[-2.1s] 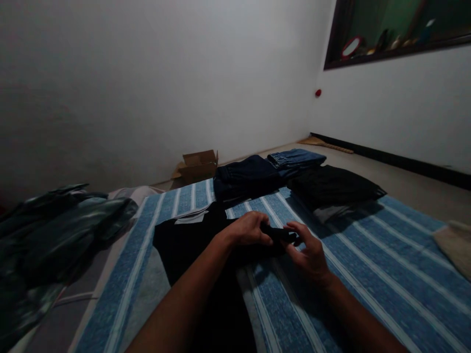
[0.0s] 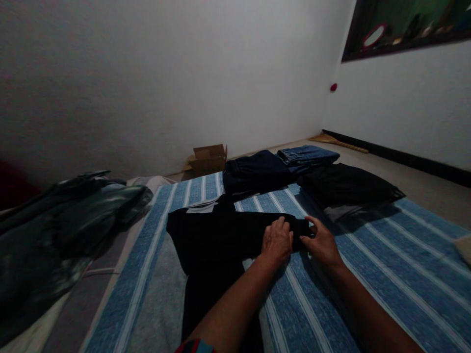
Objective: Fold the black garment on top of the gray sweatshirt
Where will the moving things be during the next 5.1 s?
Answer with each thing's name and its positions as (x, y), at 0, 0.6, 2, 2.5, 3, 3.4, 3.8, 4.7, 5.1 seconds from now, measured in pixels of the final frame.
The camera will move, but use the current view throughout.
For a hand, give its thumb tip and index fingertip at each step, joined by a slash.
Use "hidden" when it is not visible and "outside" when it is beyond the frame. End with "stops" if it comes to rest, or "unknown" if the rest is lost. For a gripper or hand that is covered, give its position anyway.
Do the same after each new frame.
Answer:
black long-sleeved top: (221, 257) (226, 262) (228, 269) stops
left hand: (292, 233)/(290, 227) (297, 240)/(291, 226) (232, 253)/(216, 240) unknown
right hand: (302, 236)/(304, 217) (297, 225)/(302, 231) (301, 230)/(307, 229) (269, 220)/(273, 214) (218, 222)/(227, 222) (220, 221)/(225, 221) (221, 218)/(226, 217) (206, 226)/(215, 223) (207, 225)/(217, 221)

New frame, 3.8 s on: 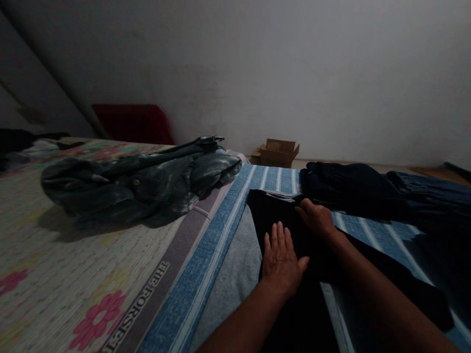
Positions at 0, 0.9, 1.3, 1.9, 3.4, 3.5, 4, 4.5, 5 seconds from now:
left hand: (307, 257)/(287, 230) (308, 258)/(286, 230) (306, 258)/(286, 234) (309, 261)/(289, 237) (288, 259)/(290, 252) (287, 257)/(289, 252) (282, 249)/(286, 247) stops
right hand: (297, 209)/(300, 211) (281, 210)/(290, 212) (282, 209)/(292, 211) (284, 207)/(288, 210) stops

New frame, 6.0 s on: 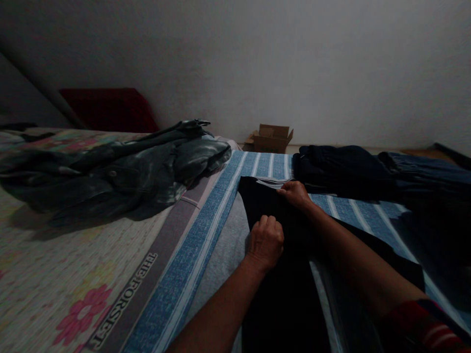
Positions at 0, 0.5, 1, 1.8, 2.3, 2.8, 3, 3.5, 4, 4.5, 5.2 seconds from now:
right hand: (278, 191)/(280, 194) (281, 200)/(291, 202) (297, 203)/(305, 205) (330, 206)/(337, 211) (321, 194)/(327, 213) (297, 207)/(299, 211) (296, 209)/(300, 213) (290, 216)/(292, 218) (290, 223)/(290, 226) (300, 206)/(297, 211) (300, 197)/(301, 201)

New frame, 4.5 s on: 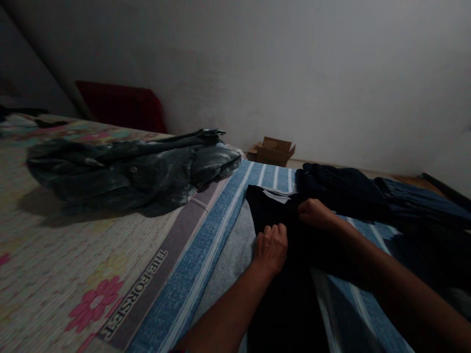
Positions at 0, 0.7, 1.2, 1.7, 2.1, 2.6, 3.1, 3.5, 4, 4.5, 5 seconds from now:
left hand: (279, 239)/(282, 234) (279, 245)/(284, 241) (280, 250)/(282, 238) (279, 249)/(281, 240) (293, 252)/(300, 245) (296, 258)/(299, 245) (297, 260)/(305, 245) (306, 245)/(299, 239) (297, 236)/(282, 215) (299, 239)/(282, 214) (299, 241)/(281, 214)
right hand: (304, 218)/(301, 222) (304, 210)/(304, 213) (300, 204)/(303, 219) (299, 213)/(307, 222) (309, 206)/(312, 220) (325, 213)/(329, 225) (325, 219)/(330, 225) (325, 225)/(328, 230) (326, 220)/(329, 227) (321, 222)/(324, 228) (288, 204)/(294, 209)

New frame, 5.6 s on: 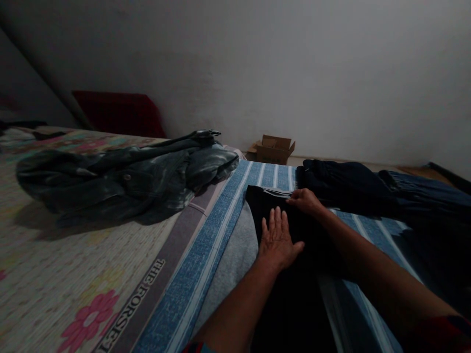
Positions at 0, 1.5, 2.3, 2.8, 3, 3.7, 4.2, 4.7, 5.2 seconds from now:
black long-sleeved top: (293, 257) (286, 248) (287, 249) (288, 250) (290, 251) (289, 250) (291, 249) (287, 249) (287, 252)
left hand: (304, 244)/(284, 213) (307, 226)/(308, 215) (313, 230)/(314, 218) (316, 231)/(314, 219) (320, 234)/(314, 219) (325, 242)/(328, 227) (345, 260)/(334, 233) unknown
right hand: (287, 202)/(291, 205) (390, 251)/(387, 261) (395, 260)/(397, 265) (396, 258)/(400, 267) (421, 268)/(422, 277) (408, 291)/(397, 286) (408, 288)/(398, 288) (413, 286)/(410, 296) (365, 232)/(369, 239)

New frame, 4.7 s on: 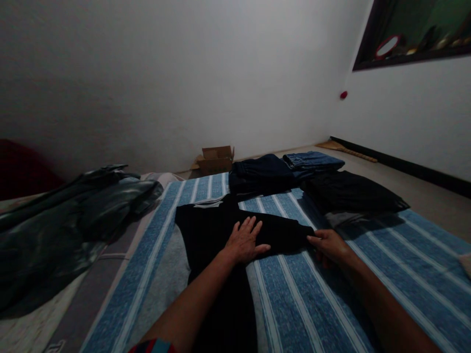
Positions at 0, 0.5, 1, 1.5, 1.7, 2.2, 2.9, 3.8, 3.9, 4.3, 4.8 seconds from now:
right hand: (308, 238)/(309, 245) (277, 212)/(283, 216) (274, 219)/(280, 220) (278, 219)/(284, 222) (277, 216)/(284, 220) (278, 208)/(284, 219) (273, 217)/(281, 222) (276, 208)/(283, 217) (277, 211)/(284, 220) (276, 220)/(279, 226) (283, 210)/(282, 210)

